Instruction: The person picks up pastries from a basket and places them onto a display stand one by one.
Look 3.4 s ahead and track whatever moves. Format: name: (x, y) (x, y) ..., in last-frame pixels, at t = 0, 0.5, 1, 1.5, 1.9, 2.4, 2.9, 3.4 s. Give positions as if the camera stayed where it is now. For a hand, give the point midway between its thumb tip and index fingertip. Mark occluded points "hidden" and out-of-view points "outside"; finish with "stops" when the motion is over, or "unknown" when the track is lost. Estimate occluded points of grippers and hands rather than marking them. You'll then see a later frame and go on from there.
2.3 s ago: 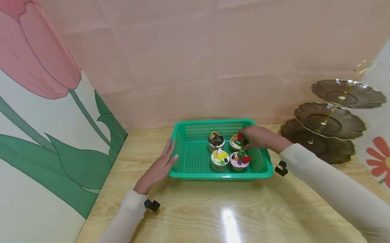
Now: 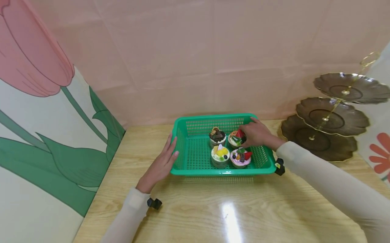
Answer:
cream cupcake with red and green fruit: (237, 139) (237, 139) (236, 137) (237, 132) (249, 122) (269, 112) (300, 96) (322, 87)
right hand: (247, 140) (247, 140) (246, 136) (247, 132) (259, 123) (279, 114) (311, 101) (330, 93)

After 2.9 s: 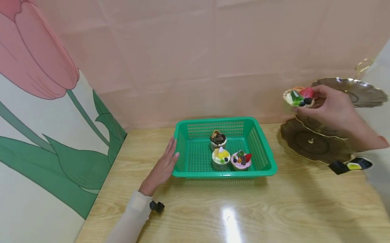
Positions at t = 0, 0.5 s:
cream cupcake with red and green fruit: (299, 99) (319, 90)
right hand: (309, 104) (327, 96)

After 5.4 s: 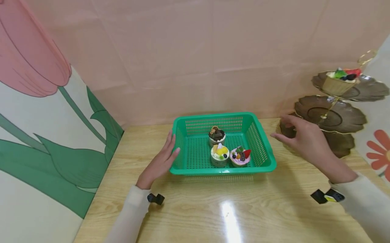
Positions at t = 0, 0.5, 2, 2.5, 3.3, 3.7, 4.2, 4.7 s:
pink frosted cupcake with berries: (240, 157) (240, 157) (238, 156) (238, 155) (237, 152) (238, 149) (238, 145) (242, 140)
right hand: (284, 127) (261, 144) (247, 157) (248, 160) (246, 155) (246, 149) (245, 146) (250, 140)

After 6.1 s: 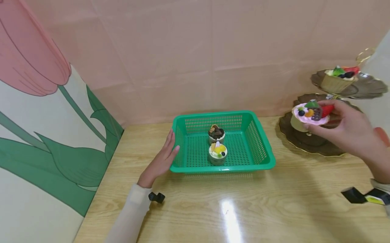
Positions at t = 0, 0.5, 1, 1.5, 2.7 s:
pink frosted cupcake with berries: (310, 115) (346, 98) (372, 86) (379, 77) (372, 79)

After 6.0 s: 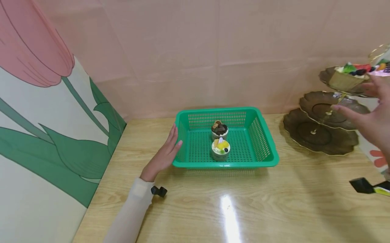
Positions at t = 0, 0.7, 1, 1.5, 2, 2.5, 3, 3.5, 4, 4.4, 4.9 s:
right hand: (358, 90) (289, 124) (265, 135) (244, 143) (234, 144) (230, 145) (229, 146) (229, 148) (229, 150) stops

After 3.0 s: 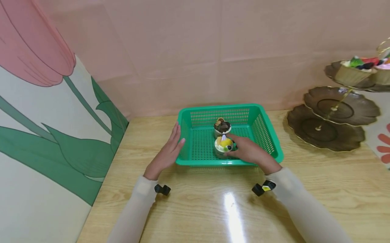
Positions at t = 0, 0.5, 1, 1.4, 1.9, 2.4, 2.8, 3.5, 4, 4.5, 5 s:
cream cupcake with yellow fruit: (224, 146) (223, 147) (224, 148) (223, 149) (223, 150) (225, 145) (226, 139) (234, 129) (250, 119) (266, 112) (287, 104)
right hand: (232, 144) (232, 146) (232, 148) (232, 149) (232, 150) (235, 145) (236, 139) (244, 129) (259, 118) (276, 111) (296, 104)

